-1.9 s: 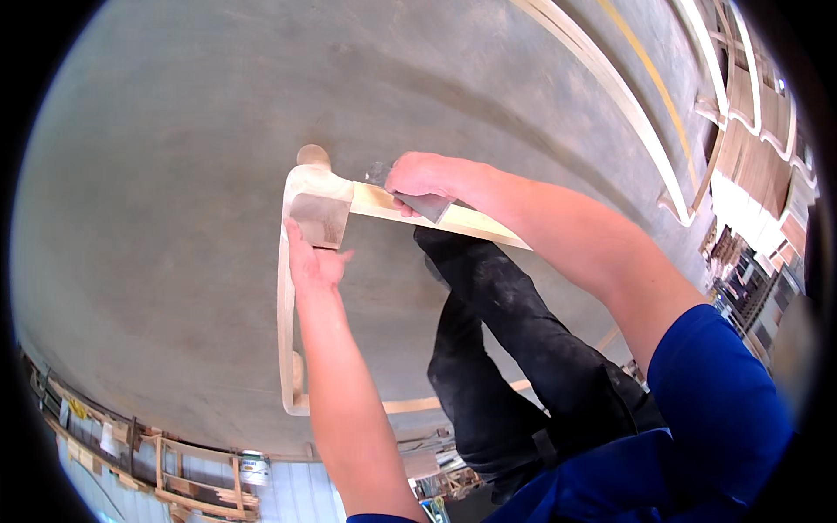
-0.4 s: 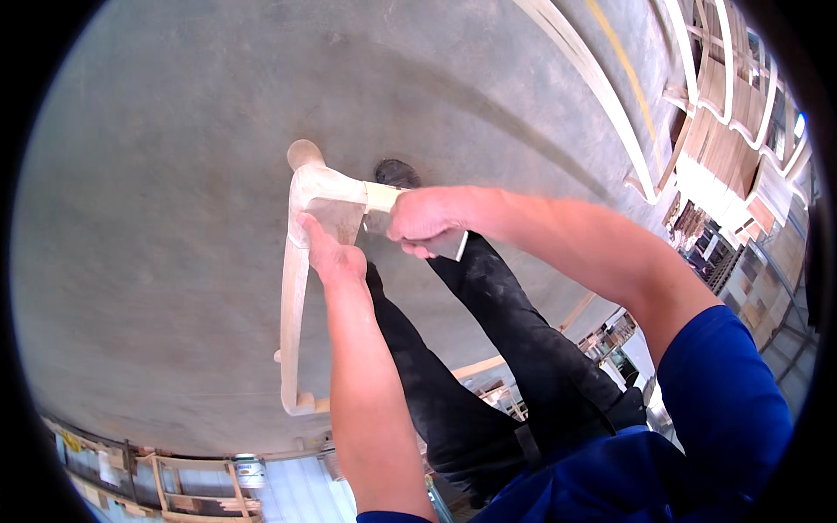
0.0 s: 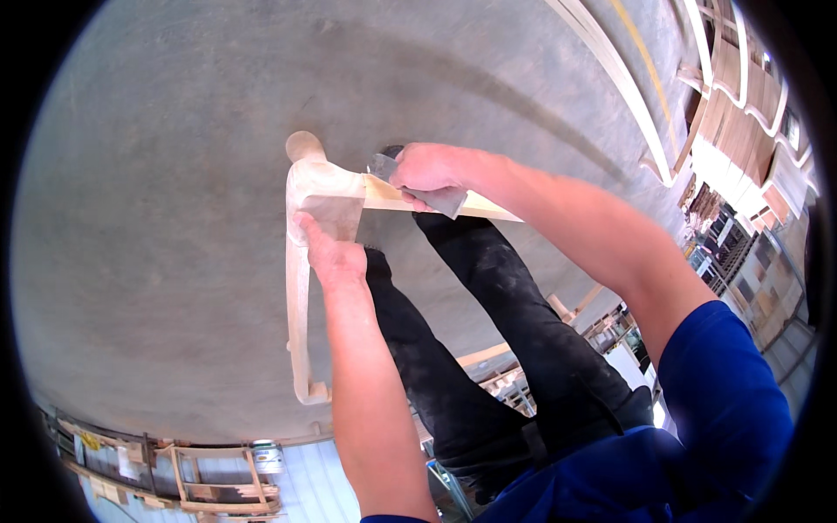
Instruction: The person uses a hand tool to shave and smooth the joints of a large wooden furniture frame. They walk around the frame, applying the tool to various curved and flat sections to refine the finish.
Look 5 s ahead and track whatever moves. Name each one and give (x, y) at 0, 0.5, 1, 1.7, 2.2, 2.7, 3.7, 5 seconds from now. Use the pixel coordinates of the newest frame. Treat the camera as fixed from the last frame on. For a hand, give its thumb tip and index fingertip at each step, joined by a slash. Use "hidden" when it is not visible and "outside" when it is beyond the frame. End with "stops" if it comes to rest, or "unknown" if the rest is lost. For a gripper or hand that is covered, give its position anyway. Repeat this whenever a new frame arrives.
metal scraper blade: (418, 188) (411, 181) (421, 212) (431, 136) (446, 154) (442, 161) (422, 156) (386, 171)
large wooden furniture frame: (366, 194) (365, 196) (362, 192) (386, 197) (387, 197) (388, 197) (378, 194) (387, 192)
right hand: (402, 188)/(408, 195) (398, 188)/(403, 199) (409, 216)/(417, 220) (447, 144)/(443, 144) (462, 155)/(454, 154) (454, 170)/(453, 169) (441, 169)/(440, 167) (383, 167)/(392, 153)

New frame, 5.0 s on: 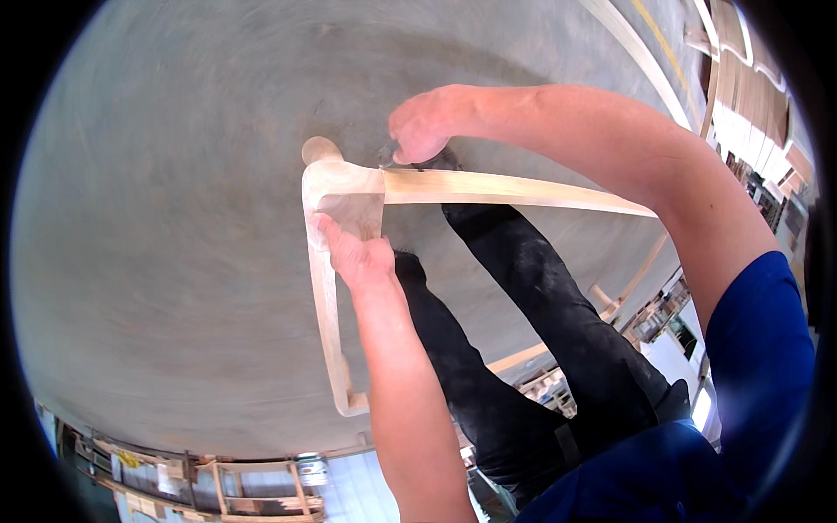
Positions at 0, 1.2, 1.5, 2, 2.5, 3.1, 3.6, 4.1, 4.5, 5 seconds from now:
metal scraper blade: (408, 162) (348, 224) (304, 220) (293, 260) (299, 346) (324, 389) (327, 402) (342, 400) (349, 402) (346, 406)
large wooden furniture frame: (412, 187) (341, 278) (351, 276) (338, 344) (332, 374) (355, 374) (373, 378) (401, 372) stops
left hand: (313, 221)/(331, 213) (333, 313)/(359, 286) (335, 333)/(346, 315) (338, 312)/(350, 295) (389, 365)/(399, 373) (404, 363)/(402, 366) (391, 366)/(388, 370) (419, 360)/(411, 364) (413, 360)/(405, 366) (410, 365)/(402, 370)
right hand: (404, 158)/(412, 144) (366, 235)/(385, 212) (333, 208)/(344, 201) (299, 264)/(305, 248) (302, 358)/(297, 333) (326, 398)/(316, 379) (332, 409)/(326, 395) (332, 405)/(331, 398) (339, 408)/(340, 406) (343, 406)/(342, 402)

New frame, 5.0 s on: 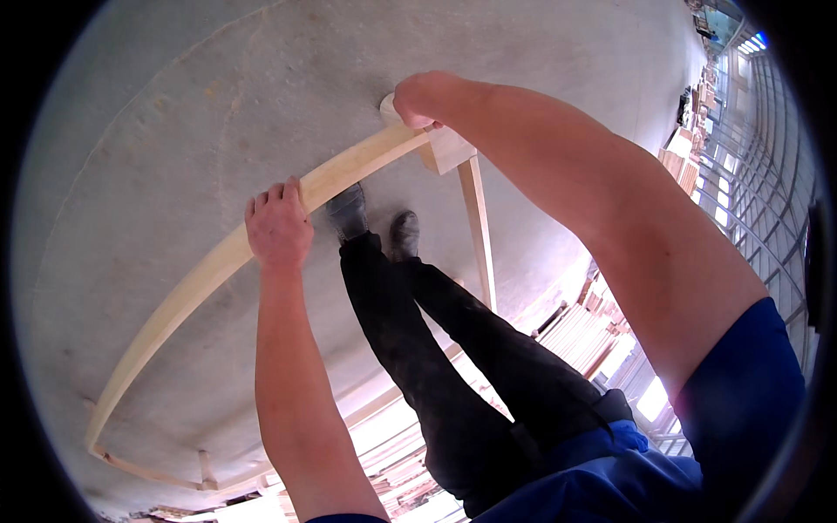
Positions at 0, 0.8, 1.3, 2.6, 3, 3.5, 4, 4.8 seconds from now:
metal scraper blade: (434, 129) (470, 161) (408, 110) (421, 110) (436, 142) (446, 238) (317, 443) (315, 506)
left hand: (303, 210)/(298, 183) (296, 204)/(290, 183) (286, 211)/(284, 191) (285, 210)/(283, 190) (292, 208)/(278, 179) (401, 352)/(370, 349) (374, 442)/(337, 422) (327, 499)/(313, 482)
right hand: (431, 114)/(431, 123) (484, 173)/(488, 176) (441, 108)/(443, 116) (452, 122)/(446, 115) (455, 159)/(460, 154) (450, 262)/(466, 248) (331, 460)/(349, 427) (317, 511)/(324, 501)

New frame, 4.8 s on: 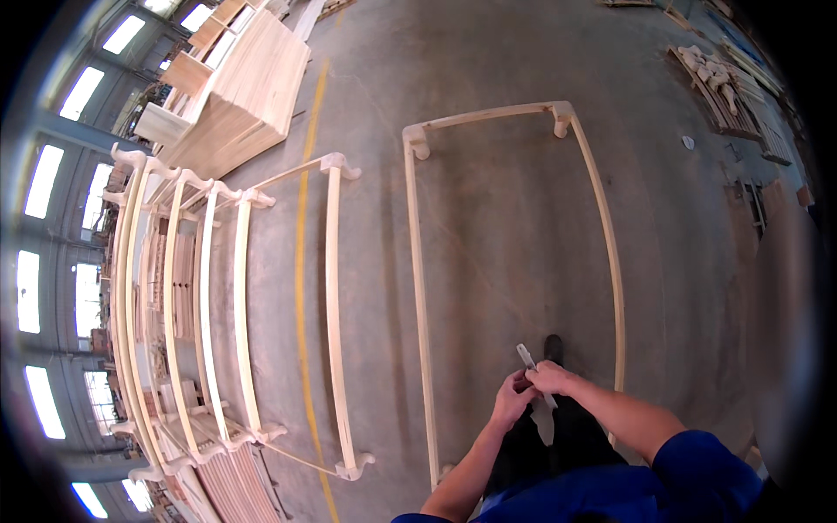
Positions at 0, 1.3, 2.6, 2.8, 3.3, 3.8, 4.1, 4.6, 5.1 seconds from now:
metal scraper blade: (535, 373) (659, 263) (645, 293) (645, 277) (648, 266) (694, 262) (705, 246) (646, 252) hidden
large wooden furniture frame: (613, 255) (613, 255) (613, 255) (635, 278) (620, 245) (648, 180) (658, 185) (558, 168) (443, 177)
left hand: (537, 387)/(528, 372) (519, 380)/(509, 381) (421, 343)/(401, 344) (422, 326)/(412, 327) (423, 325)/(416, 326) (413, 337)/(403, 337) (390, 352)/(380, 351) (312, 371)/(308, 370) (272, 359)/(268, 360)
right hand: (533, 372)/(539, 386) (656, 260)/(661, 270) (645, 285)/(645, 294) (642, 273)/(640, 281) (645, 264)/(639, 274) (696, 263)/(689, 274) (704, 247)/(695, 255) (644, 254)/(635, 263) (543, 249)/(539, 259)

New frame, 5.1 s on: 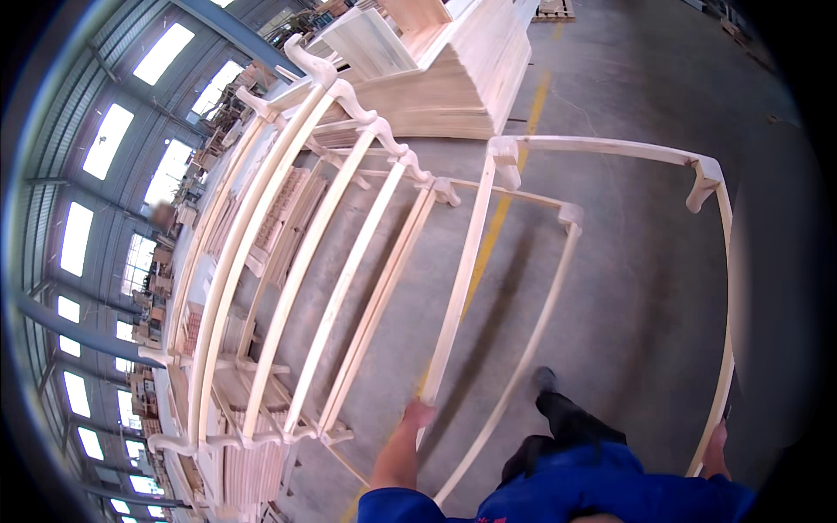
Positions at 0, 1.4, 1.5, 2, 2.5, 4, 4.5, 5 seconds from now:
metal scraper blade: hidden (606, 406) (597, 400) (580, 406) (568, 407) (574, 402) (592, 404) (594, 395)
large wooden furniture frame: (728, 340) (611, 355) (603, 361) (585, 378) (567, 389) (570, 387) (556, 392) (537, 399)
left hand: (444, 406)/(432, 400) (345, 324)/(343, 321) (341, 320)/(338, 318) (345, 320)/(342, 315) (346, 318)/(345, 312) (353, 320)/(351, 314) (357, 313)/(353, 310) (359, 310)/(352, 310)
right hand: (730, 418)/(718, 420) (601, 404)/(594, 421) (591, 400)/(584, 417) (573, 403)/(570, 414) (556, 410)/(565, 409) (569, 398)/(564, 411) (586, 404)/(578, 409) (586, 396)/(582, 400)

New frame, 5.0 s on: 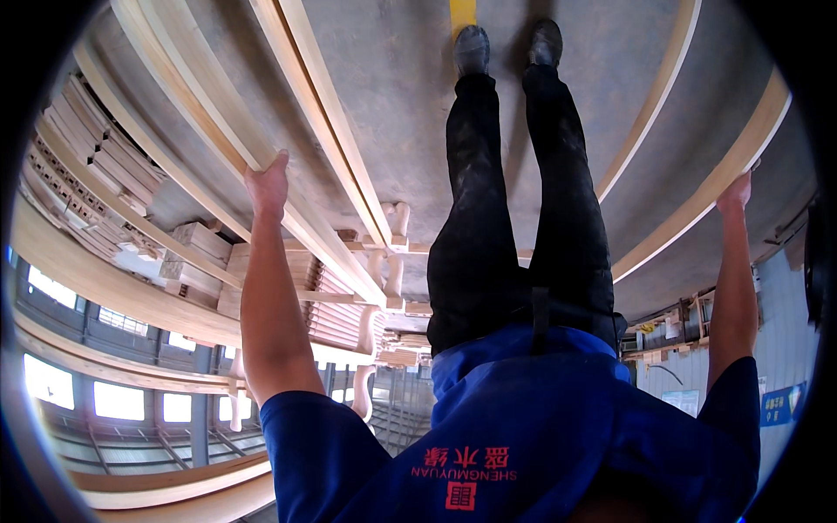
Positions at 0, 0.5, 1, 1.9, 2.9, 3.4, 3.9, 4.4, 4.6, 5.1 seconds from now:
metal scraper blade: (756, 166) (755, 164) (728, 158) (723, 148) (680, 228) (709, 271) (726, 338) (626, 267) (731, 224) (789, 227)
large wooden furniture frame: (719, 183) (718, 181) (730, 128) (720, 121) (649, 104) (664, 50) stops
left hand: (288, 149)/(274, 154) (290, 146)/(273, 151) (296, 153)/(274, 153) (287, 151)/(270, 157) (417, 45)/(393, 56) outside unknown
right hand: (747, 162)/(736, 155) (748, 162)/(735, 154) (727, 161)/(712, 152) (723, 151)/(705, 148) (670, 244)/(665, 240) (701, 285)/(697, 283) (721, 345)/(716, 345) (621, 273)/(613, 275) (730, 225)/(724, 228) (788, 235)/(782, 233)

